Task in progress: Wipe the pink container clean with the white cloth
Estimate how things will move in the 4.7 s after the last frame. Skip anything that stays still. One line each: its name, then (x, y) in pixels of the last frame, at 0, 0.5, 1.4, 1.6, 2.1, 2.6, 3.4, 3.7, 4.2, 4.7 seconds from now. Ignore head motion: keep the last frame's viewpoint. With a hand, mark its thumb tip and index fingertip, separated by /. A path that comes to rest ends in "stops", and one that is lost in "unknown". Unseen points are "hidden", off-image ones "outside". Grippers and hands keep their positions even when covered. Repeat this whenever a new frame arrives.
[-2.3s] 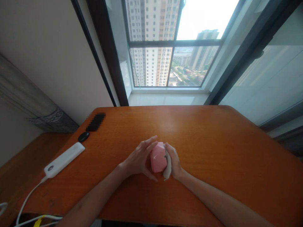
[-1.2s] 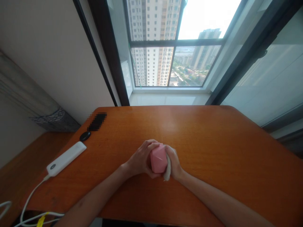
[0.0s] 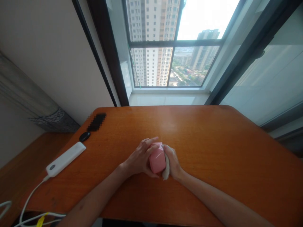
right hand: (164, 144)/(162, 157) (164, 145)/(163, 159) (164, 144)/(162, 157) (165, 144)/(162, 156) (165, 143)/(163, 157) (163, 145)/(162, 159) (161, 149)/(162, 162) (160, 150)/(162, 162) (161, 147)/(162, 158) (160, 147)/(161, 158)

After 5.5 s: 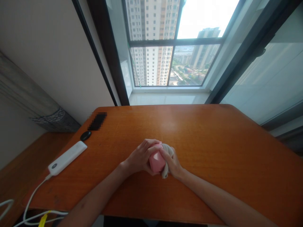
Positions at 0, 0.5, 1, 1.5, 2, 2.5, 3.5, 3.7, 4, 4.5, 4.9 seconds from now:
left hand: (160, 176)/(161, 148) (159, 175)/(160, 147) (159, 176)/(160, 146) (158, 175)/(158, 145) (158, 175)/(156, 142) (155, 180)/(159, 151) (156, 173)/(158, 147) (156, 173)/(158, 147) (156, 175)/(157, 145) (156, 174)/(156, 143) (156, 177)/(155, 142)

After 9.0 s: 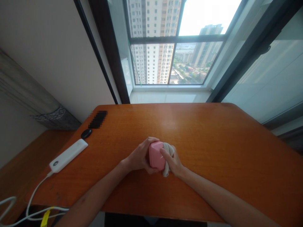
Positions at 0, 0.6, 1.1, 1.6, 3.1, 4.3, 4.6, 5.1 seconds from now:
left hand: (157, 172)/(158, 142) (158, 171)/(157, 141) (158, 174)/(157, 141) (156, 178)/(159, 147) (159, 170)/(159, 143) (158, 171)/(157, 140) (157, 173)/(157, 139) (158, 177)/(160, 144)

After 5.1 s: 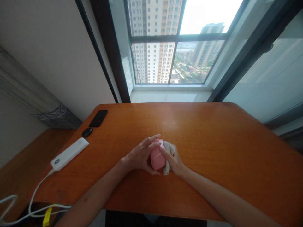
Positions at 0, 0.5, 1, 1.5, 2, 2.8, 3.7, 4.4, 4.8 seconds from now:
left hand: (158, 176)/(161, 143) (159, 172)/(161, 142) (159, 175)/(160, 142) (160, 172)/(158, 140) (159, 167)/(158, 140) (159, 170)/(158, 139) (158, 168)/(162, 150) (158, 166)/(159, 141) (159, 167)/(157, 141)

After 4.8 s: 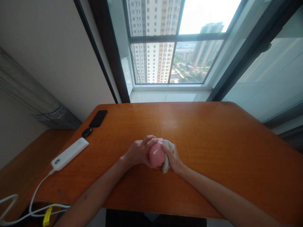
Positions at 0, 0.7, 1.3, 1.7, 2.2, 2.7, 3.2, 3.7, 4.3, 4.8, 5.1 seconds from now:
right hand: (160, 143)/(162, 152) (161, 143)/(161, 149) (161, 144)/(162, 152) (159, 143)/(161, 154) (161, 144)/(161, 155) (158, 144)/(160, 154) (158, 143)/(161, 155) (159, 143)/(161, 154) (164, 143)/(163, 153) (169, 138)/(168, 134) (167, 141)/(171, 133)

